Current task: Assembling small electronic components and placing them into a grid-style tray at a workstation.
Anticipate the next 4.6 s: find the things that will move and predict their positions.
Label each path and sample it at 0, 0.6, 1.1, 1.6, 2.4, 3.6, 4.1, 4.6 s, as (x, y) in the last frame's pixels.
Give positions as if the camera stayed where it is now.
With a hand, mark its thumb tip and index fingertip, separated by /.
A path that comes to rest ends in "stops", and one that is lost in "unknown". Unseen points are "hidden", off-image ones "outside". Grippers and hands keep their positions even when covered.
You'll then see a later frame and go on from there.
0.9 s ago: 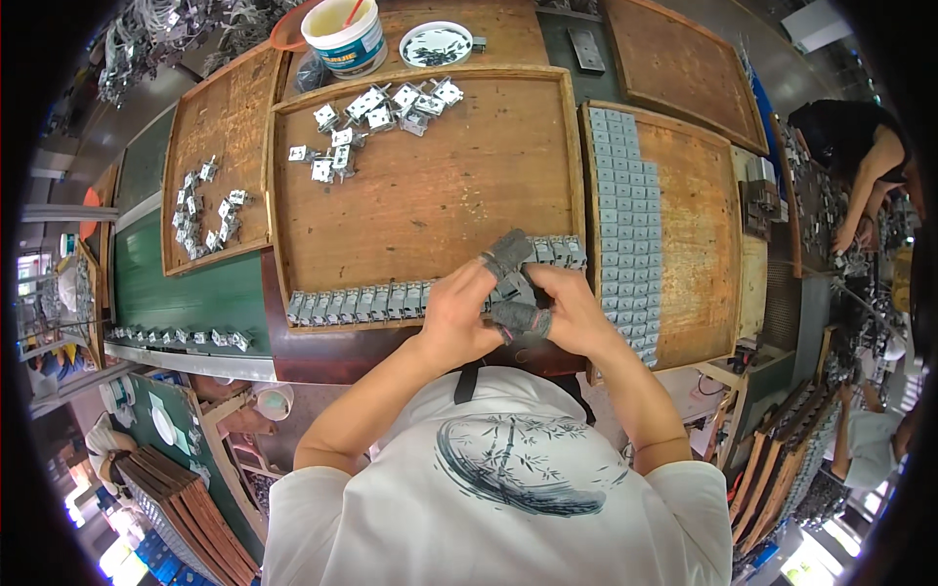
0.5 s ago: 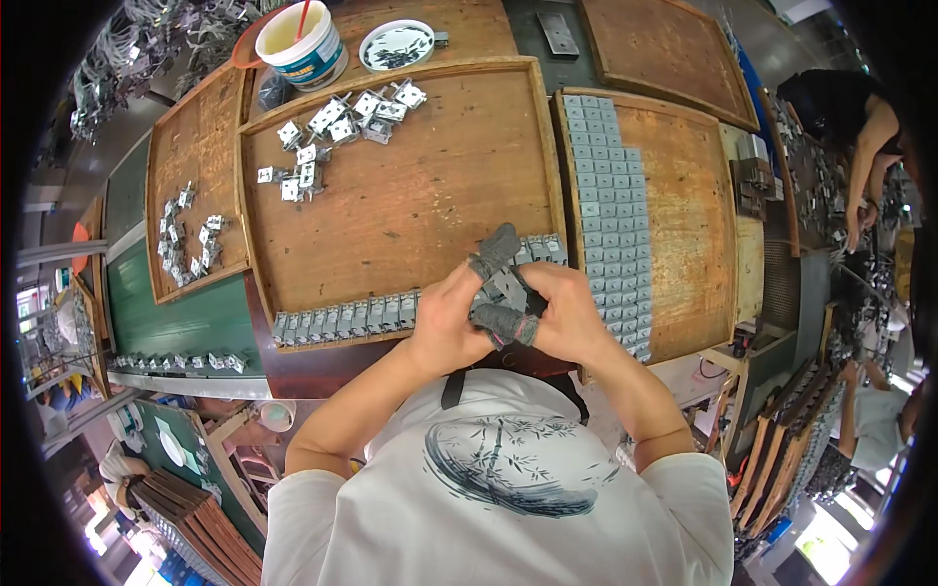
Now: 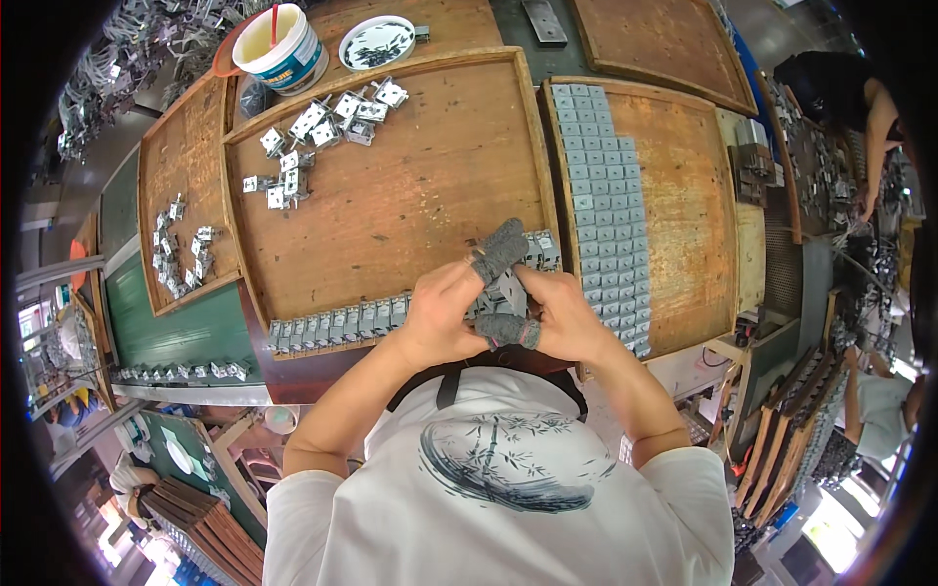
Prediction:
metal component body: (501, 293) (471, 265) (477, 254) (477, 259) (477, 259) (477, 259) (477, 259) hidden
flat gray metal cover: (516, 297) (557, 245) (636, 145) (634, 151) (628, 165) stops
metal component body: (237, 371) (237, 371) (237, 371) (216, 381) (352, 365) (474, 286) (406, 244) (441, 268)
flat gray metal cover: hidden hidden hidden hidden (437, 311) (497, 287) (643, 156) hidden
left hand: (510, 325)/(505, 252) (471, 281)/(480, 228) (473, 274)/(481, 242) (248, 327)/(232, 318) (396, 344)/(385, 301) (492, 316)/(481, 246) (417, 259)/(415, 222) (447, 285)/(451, 247)
right hand: (495, 328)/(503, 286) (549, 236)/(549, 229) (641, 142)/(642, 143) (671, 160)/(664, 140) (447, 332)/(440, 297) (473, 314)/(491, 281) (638, 152)/(646, 150) (633, 140)/(645, 147)

